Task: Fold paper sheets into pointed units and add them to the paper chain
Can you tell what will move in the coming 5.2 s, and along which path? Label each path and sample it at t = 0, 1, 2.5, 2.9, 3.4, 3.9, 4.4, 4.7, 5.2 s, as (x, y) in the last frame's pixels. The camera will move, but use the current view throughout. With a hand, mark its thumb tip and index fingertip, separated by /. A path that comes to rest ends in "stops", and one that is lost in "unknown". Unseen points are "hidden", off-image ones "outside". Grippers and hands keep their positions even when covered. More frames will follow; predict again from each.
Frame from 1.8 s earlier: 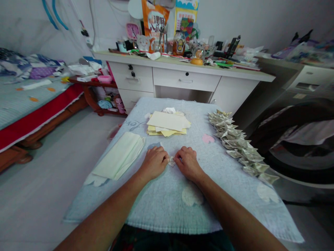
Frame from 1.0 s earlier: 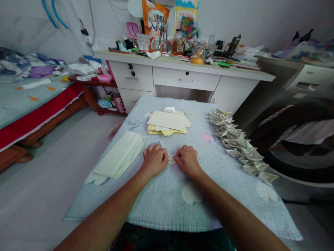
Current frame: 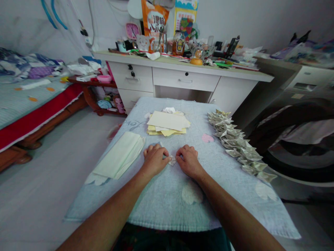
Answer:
small folded cream paper unit: (172, 160) (171, 160) (175, 156) (175, 156) (176, 155) (177, 154) (177, 157) (177, 161) (175, 163)
left hand: (171, 159)/(167, 157) (171, 160)/(172, 156) (174, 156)/(172, 156) (173, 155)/(171, 156) (174, 154)/(172, 155) (174, 156)/(172, 155) (173, 159)/(174, 159) (170, 162)/(173, 165) (173, 165)/(173, 167)
right hand: (177, 157)/(177, 158) (173, 161)/(175, 158) (171, 158)/(177, 163) (171, 161)/(176, 162) (173, 160)/(175, 162) (174, 158)/(176, 158) (180, 159)/(175, 159) (180, 162)/(176, 161) (178, 164)/(176, 165)

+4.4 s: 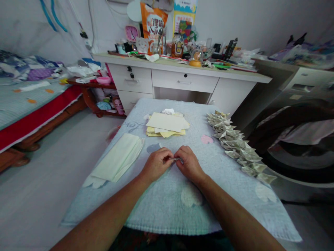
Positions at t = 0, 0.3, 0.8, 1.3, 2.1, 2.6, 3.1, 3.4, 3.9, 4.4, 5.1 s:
left hand: (172, 160)/(173, 161) (169, 164)/(172, 167) (172, 167)/(172, 169) (171, 164)/(171, 168) (171, 162)/(169, 166) (172, 164)/(168, 167) (171, 163)/(168, 160) (172, 164)/(169, 162) (173, 163)/(173, 161) (173, 162)/(175, 158) (171, 164)/(172, 165)
right hand: (179, 161)/(174, 160) (179, 164)/(175, 162) (178, 165)/(175, 167) (176, 164)/(175, 166) stops

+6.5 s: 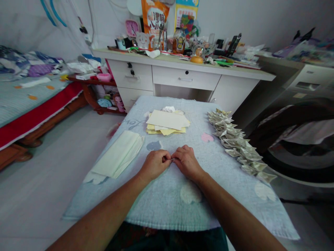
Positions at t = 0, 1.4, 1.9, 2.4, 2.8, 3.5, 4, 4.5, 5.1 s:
left hand: (170, 161)/(170, 163) (172, 159)/(172, 158) stops

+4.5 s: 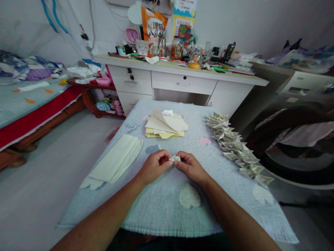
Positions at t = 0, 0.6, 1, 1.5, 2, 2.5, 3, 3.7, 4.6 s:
small folded cream paper unit: (175, 159) (176, 158) (175, 159) (175, 159) (174, 159) (174, 159) (173, 160) (171, 157) (172, 152)
left hand: (172, 162)/(170, 161) (170, 161)/(170, 161) (168, 161)/(169, 164) (168, 162)/(168, 164) (171, 163)/(171, 159) (169, 161)/(168, 164) (170, 159)/(171, 161) (167, 155)/(166, 155) (165, 149)/(162, 151)
right hand: (174, 162)/(176, 164) (173, 162)/(175, 163) (172, 163)/(175, 164) (172, 163)/(174, 165) (173, 161)/(174, 164) (174, 161)/(174, 163) (172, 163)/(172, 159) (177, 157)/(177, 159) (181, 151)/(182, 152)

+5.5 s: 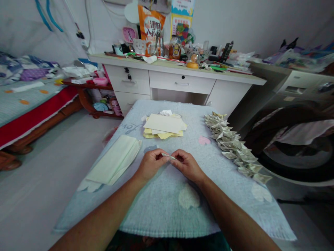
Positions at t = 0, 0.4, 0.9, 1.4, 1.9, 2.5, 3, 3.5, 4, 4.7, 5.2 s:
left hand: (171, 158)/(169, 159) (168, 154)/(168, 160) (167, 155)/(168, 154) (170, 156)/(168, 155) (170, 157)/(169, 156) (173, 160)/(169, 158) (173, 165)/(173, 155) (175, 166)/(174, 156) (174, 167)/(173, 156) (173, 165)/(172, 156) (172, 161)/(167, 153)
right hand: (171, 160)/(172, 161) (171, 161)/(172, 164) (174, 159)/(176, 163) (173, 161)/(175, 159) (174, 160)/(175, 160) (173, 160)/(178, 158) (173, 165)/(177, 161) (173, 166)/(177, 162) (175, 165)/(175, 166) (174, 171)/(173, 165) (174, 169)/(176, 158)

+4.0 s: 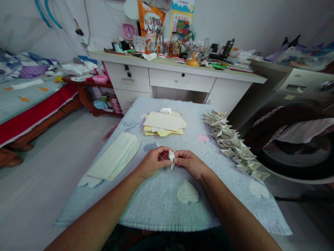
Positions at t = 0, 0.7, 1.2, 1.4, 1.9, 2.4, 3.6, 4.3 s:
small folded cream paper unit: (172, 159) (172, 158) (169, 155) (168, 154) (169, 153) (179, 148) (242, 147) hidden
left hand: (173, 163)/(173, 153) (172, 162)/(171, 153) (171, 158)/(167, 150) (171, 157)/(166, 148) (166, 148)/(167, 147) (168, 151)/(169, 149) (170, 156)/(171, 153) (163, 148)/(163, 147)
right hand: (174, 161)/(174, 162) (173, 167)/(172, 162) (173, 166)/(175, 155) (173, 163)/(177, 157) (174, 163)/(175, 155) (189, 152)/(185, 154) (236, 143)/(233, 142) (165, 134)/(161, 131)

